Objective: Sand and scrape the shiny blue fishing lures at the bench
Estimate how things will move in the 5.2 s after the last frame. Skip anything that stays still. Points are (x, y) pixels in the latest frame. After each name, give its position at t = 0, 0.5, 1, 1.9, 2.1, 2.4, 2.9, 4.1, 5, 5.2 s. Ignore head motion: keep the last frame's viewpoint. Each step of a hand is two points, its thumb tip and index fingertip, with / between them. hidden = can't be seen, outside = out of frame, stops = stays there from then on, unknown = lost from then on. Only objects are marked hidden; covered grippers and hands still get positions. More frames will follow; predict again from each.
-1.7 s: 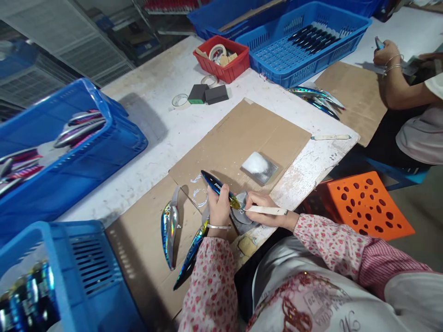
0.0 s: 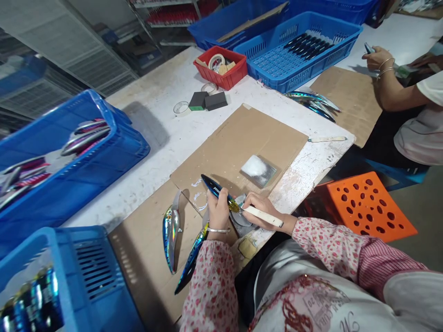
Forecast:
shiny blue fishing lure with clear lip: (221, 194) (221, 193) (221, 194) (206, 237) (209, 239) (224, 240) (227, 229) (232, 226) stops
cream-handled scraping knife: (261, 215) (263, 216) (265, 211) (275, 223) (277, 224) (280, 215) (281, 184) (251, 184) stops
left hand: (226, 188)/(222, 190) (227, 187)/(222, 190) (226, 187)/(222, 189) (151, 247)/(116, 234) (215, 239)/(192, 220) (233, 236)/(228, 229) (230, 230)/(235, 214) (237, 225)/(241, 211) stops
right hand: (243, 213)/(247, 211) (244, 216)/(250, 215) (244, 214)/(251, 213) (257, 213)/(252, 213) (258, 213)/(252, 213) (262, 206)/(257, 205) (263, 193)/(261, 195) (246, 204)/(252, 206) stops

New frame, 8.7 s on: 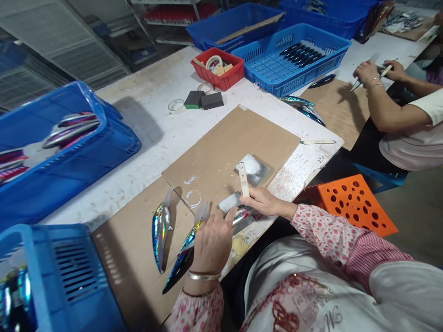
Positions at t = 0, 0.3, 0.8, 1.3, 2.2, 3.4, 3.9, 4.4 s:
shiny blue fishing lure with clear lip: (224, 225) (224, 225) (224, 225) (216, 227) (211, 226) (215, 226) (215, 226) (221, 228)
cream-handled scraping knife: (244, 184) (243, 184) (243, 185) (265, 193) (259, 219) (262, 220) (262, 220) (287, 173)
left hand: (230, 222)/(234, 207) (230, 222)/(235, 207) (230, 222)/(234, 207) (229, 223)/(226, 212) (225, 216)/(223, 216) (228, 218)/(221, 213) (229, 218)/(222, 215) (226, 225)/(226, 213)
right hand: (239, 199)/(246, 203) (238, 200)/(244, 202) (238, 200)/(245, 203) (244, 200)/(245, 202) (241, 213)/(243, 213) (244, 214)/(246, 216) (244, 215)/(246, 216) (283, 163)/(276, 159)

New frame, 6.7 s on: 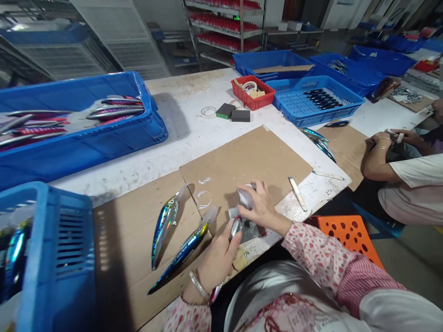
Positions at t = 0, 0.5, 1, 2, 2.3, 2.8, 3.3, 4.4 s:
shiny blue fishing lure with clear lip: (231, 242) (231, 240) (231, 238) (234, 242) (235, 242) (226, 233) (227, 232) (230, 232)
worn grey-white sanding sponge: (246, 197) (245, 196) (248, 183) (243, 196) (241, 198) (253, 184) (250, 191) (257, 187)
left hand: (241, 230)/(238, 217) (241, 231)/(238, 217) (240, 230)/(237, 216) (241, 231)/(236, 218) (241, 232)/(235, 218) (232, 232)/(236, 213) stops
right hand: (239, 198)/(238, 180) (241, 199)/(238, 181) (240, 198)/(239, 180) (233, 198)/(236, 180) (234, 196)/(236, 178) (249, 191)/(250, 172) (238, 202)/(234, 183) (244, 197)/(240, 181)

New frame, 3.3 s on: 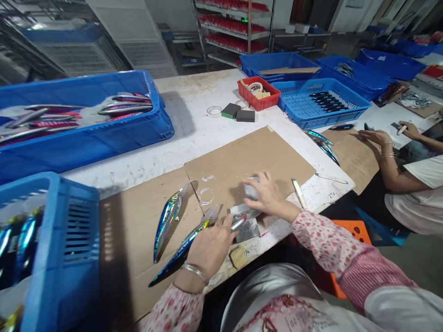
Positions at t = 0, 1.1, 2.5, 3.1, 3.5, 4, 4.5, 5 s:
shiny blue fishing lure with clear lip: (227, 230) (230, 230) (230, 228) (232, 229) (231, 234) (218, 235) (235, 237) (239, 236)
worn grey-white sanding sponge: (251, 190) (259, 187) (255, 185) (259, 179) (244, 199) (262, 179) (253, 187) (249, 195)
left hand: (232, 230)/(231, 215) (235, 230)/(232, 217) (234, 229)/(231, 216) (235, 230)/(231, 216) (235, 230)/(230, 216) (226, 236)/(219, 223) (238, 236)/(233, 221) (241, 237)/(235, 219)
right hand: (239, 200)/(236, 182) (245, 196)/(243, 180) (244, 197)/(241, 179) (252, 186)/(253, 170) (240, 199)/(241, 181) (257, 177)/(261, 163) (246, 192)/(248, 178) (242, 195)/(244, 181)

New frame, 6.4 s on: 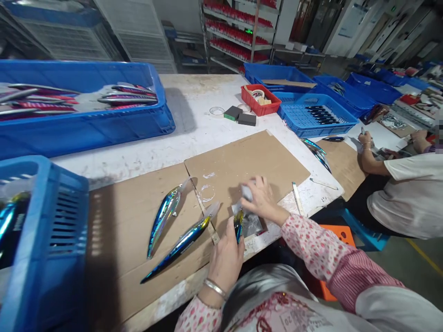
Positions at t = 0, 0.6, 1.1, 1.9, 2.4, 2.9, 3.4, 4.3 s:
shiny blue fishing lure with clear lip: (237, 234) (236, 235) (236, 233) (228, 231) stops
worn grey-white sanding sponge: (247, 192) (245, 201) (249, 185) (259, 177) (236, 193) (247, 190) (234, 193) (238, 192)
left hand: (239, 235)/(234, 215) (238, 235)/(234, 214) (238, 235)/(234, 215) (229, 237)/(233, 217) (223, 231)/(224, 224) (223, 232)/(224, 226) stops
right hand: (242, 197)/(241, 182) (242, 202)/(239, 186) (243, 196)/(241, 182) (252, 180)/(253, 166) (235, 200)/(233, 182) (235, 200)/(233, 183) (232, 201)/(229, 184) (231, 201)/(229, 184)

